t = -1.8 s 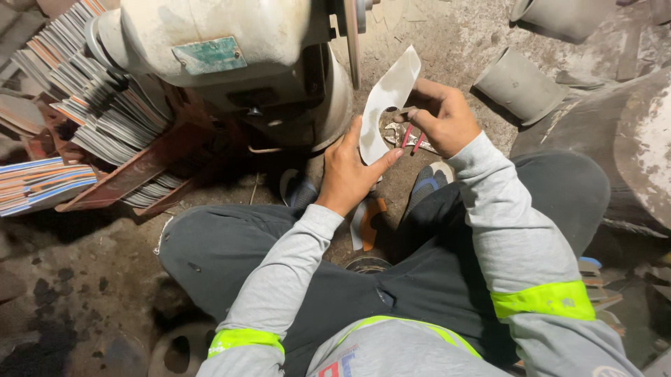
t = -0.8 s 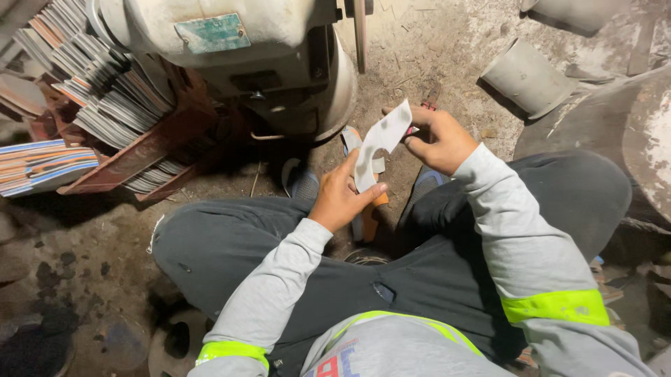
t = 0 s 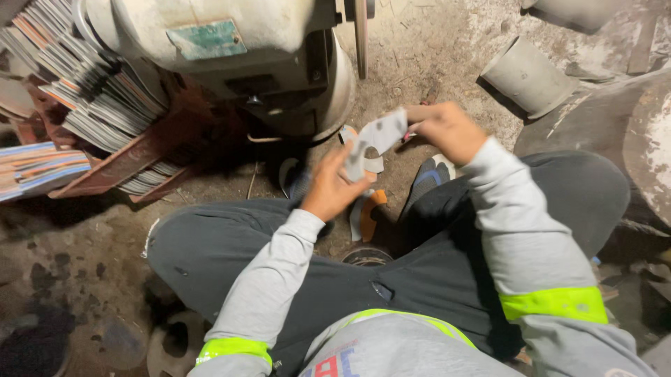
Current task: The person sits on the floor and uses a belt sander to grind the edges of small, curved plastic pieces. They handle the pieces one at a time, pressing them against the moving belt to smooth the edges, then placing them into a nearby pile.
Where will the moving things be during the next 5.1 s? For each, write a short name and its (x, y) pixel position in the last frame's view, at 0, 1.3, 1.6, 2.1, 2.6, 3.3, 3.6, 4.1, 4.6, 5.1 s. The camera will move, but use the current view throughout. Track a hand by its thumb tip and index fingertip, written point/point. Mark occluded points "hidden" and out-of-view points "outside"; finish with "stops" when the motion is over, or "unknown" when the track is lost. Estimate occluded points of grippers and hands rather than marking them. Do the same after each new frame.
white curved plastic piece: (372, 139) (365, 76) (379, 129) (398, 109) (360, 62) (386, 163) (372, 174) (353, 197) hidden hidden
stack of orange and grey curved plastic pieces: (366, 214) (366, 214) (366, 214) (366, 214) (366, 214) (366, 214) (366, 214) (366, 214) (356, 223) (355, 174)
left hand: (375, 177)/(360, 137) (366, 108)/(379, 111) (368, 178)/(353, 149) (381, 163)/(365, 131) (361, 97)/(372, 97) (345, 198)/(341, 163) (331, 210)/(324, 175) (300, 149)/(290, 155) (317, 180)/(309, 168) (326, 173)/(310, 148)
right hand: (406, 130)/(380, 117) (386, 78)/(368, 32) (422, 157)/(391, 118) (425, 128)/(407, 86) (378, 67)/(365, 26) (425, 154)/(401, 126) (427, 157)/(420, 103) (382, 196)/(367, 178) (351, 205)/(344, 196) (364, 199)/(358, 191)

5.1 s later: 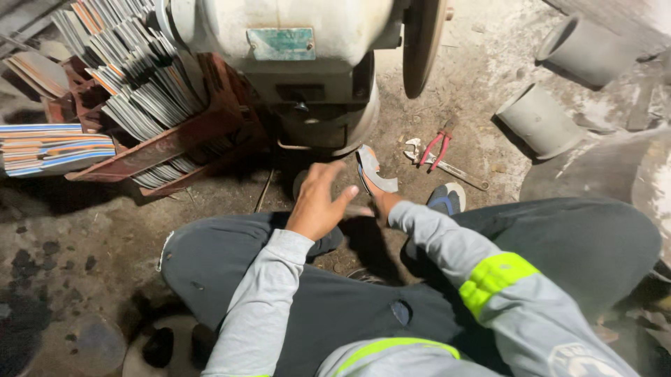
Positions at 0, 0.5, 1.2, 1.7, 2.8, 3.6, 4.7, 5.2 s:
stack of orange and grey curved plastic pieces: (369, 194) (380, 191) (379, 181) (409, 190) (664, 294) hidden hidden hidden
grey curved plastic piece: (376, 176) (376, 176) (376, 176) (376, 176) (376, 176) (376, 176) (400, 126) (425, 108)
left hand: (353, 188)/(340, 162) (363, 177)/(361, 152) (365, 163)/(365, 139) (410, 212)/(396, 157) (349, 181)/(347, 178) (381, 193)/(379, 184) (371, 197)/(360, 168) (409, 167)/(409, 149)
right hand: (376, 219)/(370, 211) (381, 219)/(386, 184) (399, 227)/(392, 185) (447, 206)/(440, 187) (648, 288)/outside (554, 276)/(570, 280) (389, 138)/(407, 124) (425, 137)/(426, 96)

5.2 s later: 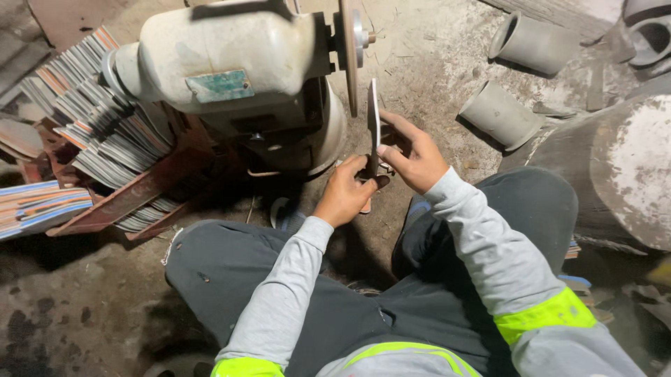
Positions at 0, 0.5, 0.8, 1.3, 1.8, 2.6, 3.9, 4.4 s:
grey curved plastic piece: (374, 126) (358, 114) (370, 166) (361, 122) (364, 166) (355, 109) (359, 129) (367, 126)
left hand: (374, 181)/(372, 164) (368, 155)/(368, 142) (367, 210)/(361, 187) (367, 177)/(371, 159) (360, 208)/(353, 181) (362, 150)/(362, 135) (365, 179)/(363, 161) (370, 182)/(365, 157)
right hand: (380, 152)/(375, 114) (375, 119)/(355, 82) (397, 175)/(373, 147) (372, 132)/(356, 97) (398, 176)/(373, 146) (368, 116)/(355, 82) (377, 147)/(360, 109) (381, 147)/(365, 115)

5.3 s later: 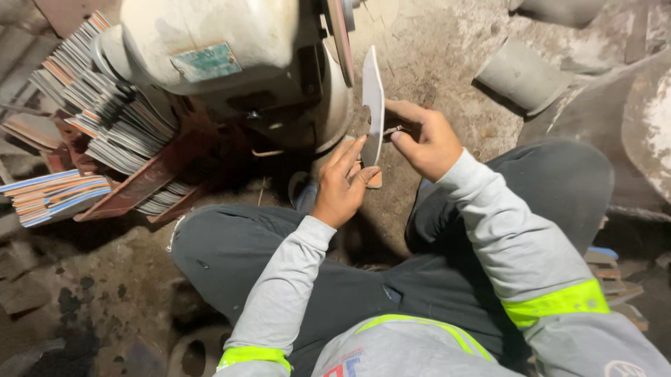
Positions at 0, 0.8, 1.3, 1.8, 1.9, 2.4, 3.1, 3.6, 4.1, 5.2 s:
grey curved plastic piece: (374, 105) (367, 115) (380, 143) (357, 92) (358, 93) (371, 133) (363, 137) (361, 133) (365, 129) (354, 74)
left hand: (375, 170)/(365, 139) (381, 166)/(371, 147) (387, 170)/(375, 128) (357, 110)/(360, 102) (354, 111)/(358, 102) (369, 178)/(356, 146) (363, 175)/(352, 140) (361, 175)/(349, 137) (370, 165)/(366, 132) (361, 108)/(364, 94)
right hand: (393, 136)/(377, 104) (391, 146)/(368, 104) (407, 118)/(397, 97) (373, 82)/(355, 51) (372, 82)/(354, 51) (400, 144)/(381, 122) (401, 153)/(374, 129) (397, 142)/(377, 117) (405, 127)/(368, 109) (373, 84)/(354, 46)

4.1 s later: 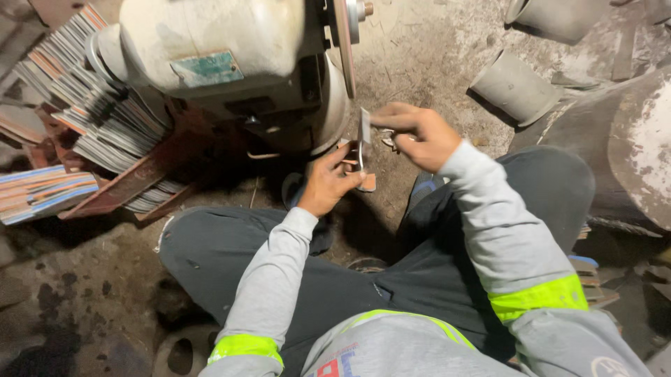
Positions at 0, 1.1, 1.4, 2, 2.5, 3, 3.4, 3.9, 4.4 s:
grey curved plastic piece: (363, 138) (355, 83) (357, 97) (375, 190) (362, 214) stops
orange curved plastic piece: (365, 182) (365, 182) (365, 182) (365, 182) (342, 157) (366, 171) (406, 134) (370, 69) (387, 159)
left hand: (366, 172)/(363, 139) (360, 116)/(362, 102) (366, 138)/(370, 125) (340, 194)/(324, 162) (339, 202)/(326, 171) (366, 189)/(359, 161) (380, 174)/(383, 155) (357, 118)/(362, 117) (365, 178)/(357, 142)
right hand: (402, 138)/(367, 118) (372, 92)/(354, 54) (375, 112)/(358, 68) (366, 169)/(359, 160) (360, 180)/(361, 172) (406, 150)/(382, 139) (390, 103)/(390, 74) (368, 78)/(353, 48) (409, 129)/(393, 103)

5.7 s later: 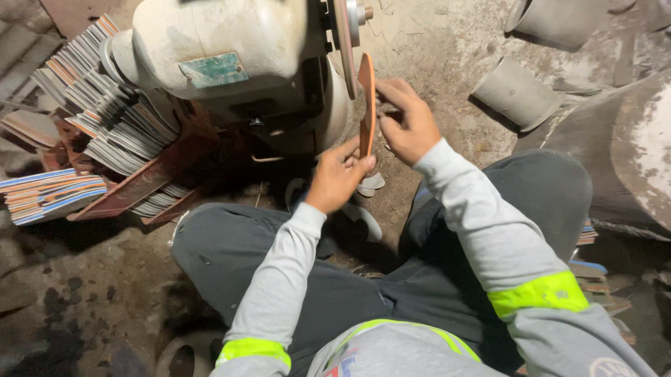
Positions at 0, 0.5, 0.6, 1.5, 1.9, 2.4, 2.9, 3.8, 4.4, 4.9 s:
orange curved plastic piece: (368, 107) (357, 90) (358, 101) (372, 109) (358, 101) (365, 151) (360, 106) (386, 119) (361, 114) (376, 122)
left hand: (374, 160)/(373, 137) (361, 128)/(367, 122) (369, 149)/(375, 146) (380, 160)/(373, 132) (359, 113)/(370, 110) (379, 197)/(348, 158) (363, 130)/(372, 114) (382, 167)/(371, 138) (376, 170)/(375, 152) (374, 179)/(366, 148)
right hand: (388, 118)/(373, 82) (373, 91)/(355, 51) (378, 112)/(357, 65) (379, 117)/(374, 84) (372, 91)/(357, 58) (408, 160)/(381, 140) (371, 100)/(354, 71) (390, 107)/(389, 102) (388, 132)/(360, 99) (394, 122)/(379, 109)

